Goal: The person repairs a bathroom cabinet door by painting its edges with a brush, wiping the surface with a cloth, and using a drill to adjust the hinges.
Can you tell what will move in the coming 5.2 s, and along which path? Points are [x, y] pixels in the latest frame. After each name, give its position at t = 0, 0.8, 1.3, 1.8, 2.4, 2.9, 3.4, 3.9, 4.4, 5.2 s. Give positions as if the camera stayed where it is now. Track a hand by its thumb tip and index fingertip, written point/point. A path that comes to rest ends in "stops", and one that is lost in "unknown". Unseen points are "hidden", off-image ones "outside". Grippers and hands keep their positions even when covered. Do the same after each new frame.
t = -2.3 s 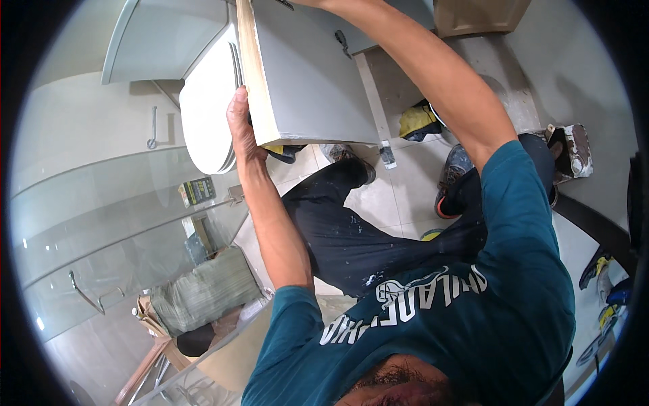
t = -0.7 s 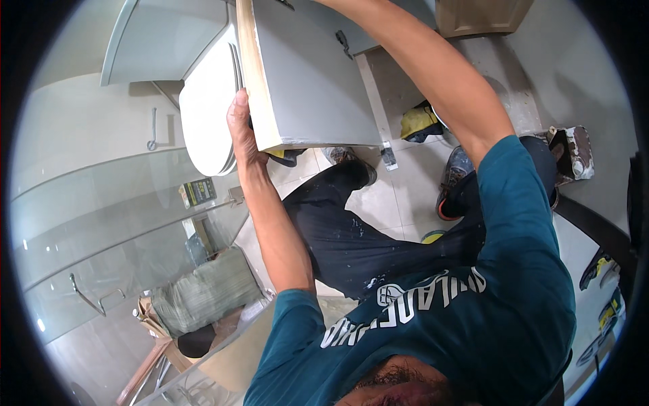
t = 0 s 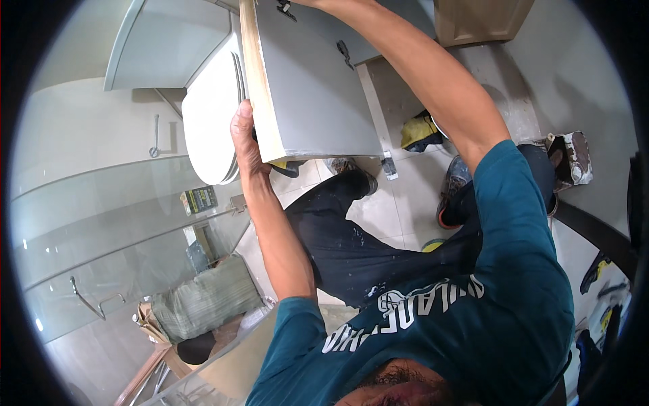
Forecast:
black and yellow cloth: [285, 168] [285, 169] [286, 170] [287, 169] [286, 171] [286, 172] [287, 170] [287, 172] [286, 172] [258, 248]
left hand: [242, 106]/[260, 97] [243, 108]/[260, 97] [243, 108]/[260, 98] [241, 104]/[262, 99] [238, 110]/[256, 101] [239, 109]/[257, 100] [239, 107]/[256, 99] [239, 108]/[255, 101] [239, 109]/[256, 102] [180, 277]/[221, 247]
right hand: outside outside outside outside outside outside outside outside outside [451, 35]/[452, 29]

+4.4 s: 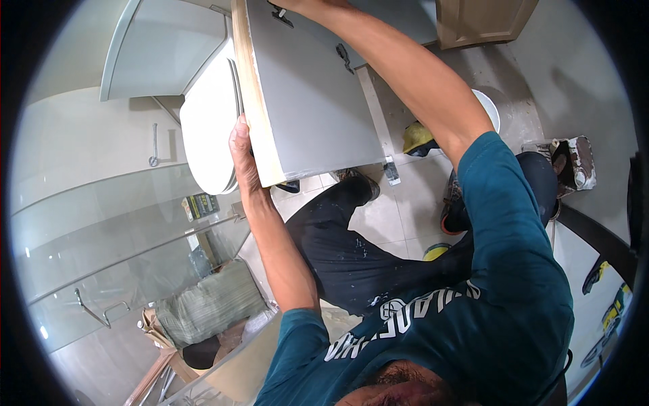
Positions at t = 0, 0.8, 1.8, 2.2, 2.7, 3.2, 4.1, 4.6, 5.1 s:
thin blue and white paintbrush: hidden [468, 53] [378, 314] [368, 289] [400, 293] [387, 313] [283, 295] [283, 295] [270, 271]
black and yellow cloth: [288, 186] [262, 272] [441, 255] [440, 239] [439, 213] [445, 75] outside [282, 4] [292, 19]
left hand: [237, 123]/[254, 113] [186, 303]/[225, 271] [387, 301]/[411, 275] [375, 277]/[397, 228] [424, 288]/[451, 251] [403, 306]/[436, 249] [265, 288]/[276, 253] [263, 287]/[276, 251] [248, 264]/[255, 236]
right hand: outside [463, 48]/[463, 41] [482, 212]/[464, 202] [498, 184]/[484, 175] [471, 165]/[448, 171] outside/[409, 7] outside outside [259, 5]/[250, 5]

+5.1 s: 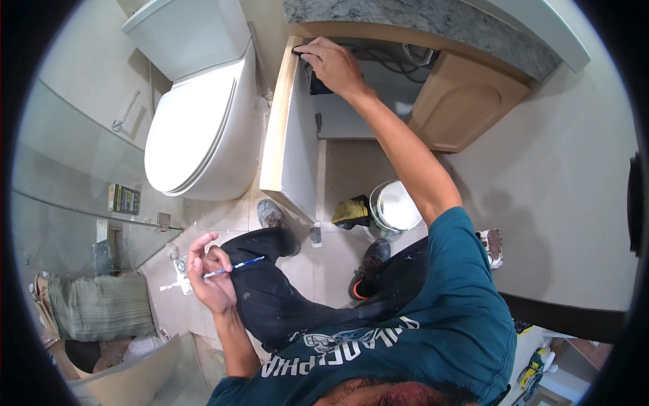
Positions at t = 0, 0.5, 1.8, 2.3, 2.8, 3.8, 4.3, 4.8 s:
black and yellow cloth: [317, 79] [315, 112] [352, 233] [373, 195] [383, 176] [307, 103] [302, 142] [301, 160]
left hand: [194, 259]/[208, 237] [193, 251]/[205, 229] [192, 250]/[202, 224] [210, 252]/[220, 229] [203, 254]/[214, 234] [202, 253]/[213, 234] [199, 256]/[211, 237] [208, 250]/[214, 218]
right hand: [305, 55]/[299, 50] [302, 89]/[293, 82] [350, 203]/[347, 200] [391, 181]/[381, 173] [395, 130]/[386, 126] [301, 104]/[292, 95] [297, 145]/[286, 136] [298, 165]/[285, 155]

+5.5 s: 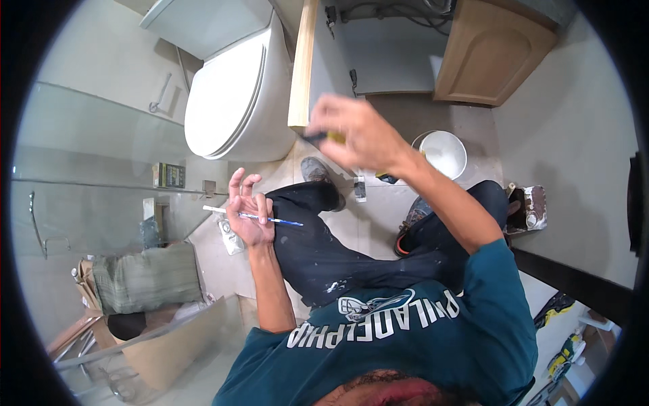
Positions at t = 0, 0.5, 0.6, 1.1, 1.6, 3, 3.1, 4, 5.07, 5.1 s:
thin blue and white paintbrush: [253, 216] [367, 236] [386, 215] [426, 188] [423, 162] [531, 166] [532, 171] [536, 158] [520, 134] [521, 135]
black and yellow cloth: [327, 137] [416, 174] [420, 169] [437, 182] [438, 157] [398, 222] [399, 225] [401, 214] [308, 147] [309, 146]
left hand: [236, 197]/[241, 168] [380, 217]/[396, 197] [402, 196]/[411, 183] [432, 158]/[447, 168] [426, 141]/[436, 141] [409, 227]/[402, 213] [410, 231]/[402, 216] [409, 207]/[400, 201] [309, 134]/[309, 138] [309, 130]/[309, 136]
right hand: [325, 143]/[315, 137] [428, 146]/[422, 150] [431, 146]/[426, 148] [446, 158]/[449, 159] [443, 200]/[452, 186] [543, 171]/[534, 164] [545, 173]/[536, 171] [546, 168]/[538, 166] [523, 133]/[517, 137] [523, 134]/[517, 137]

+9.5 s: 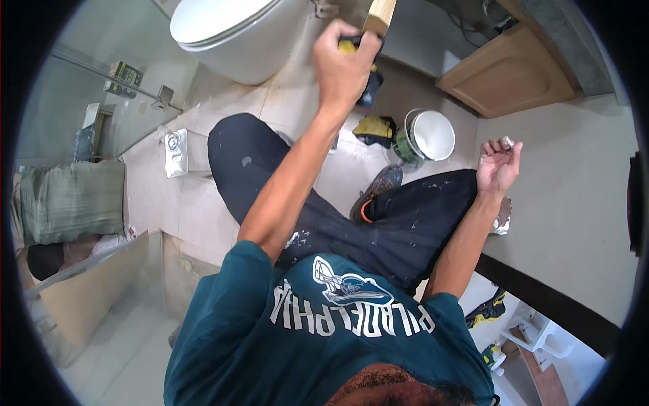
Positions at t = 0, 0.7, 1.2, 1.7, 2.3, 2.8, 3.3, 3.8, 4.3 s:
black and yellow cloth: [360, 56] [361, 51] [366, 44] [354, 62] [350, 62] [354, 53] [353, 77] [349, 70] [351, 57]
left hand: [374, 37]/[362, 48] [371, 32]/[362, 41] [376, 30]/[366, 41] [367, 42]/[357, 52] [360, 41]/[353, 51] [365, 31]/[357, 42] [365, 58]/[358, 67] [359, 46]/[355, 57] [363, 34]/[356, 44]

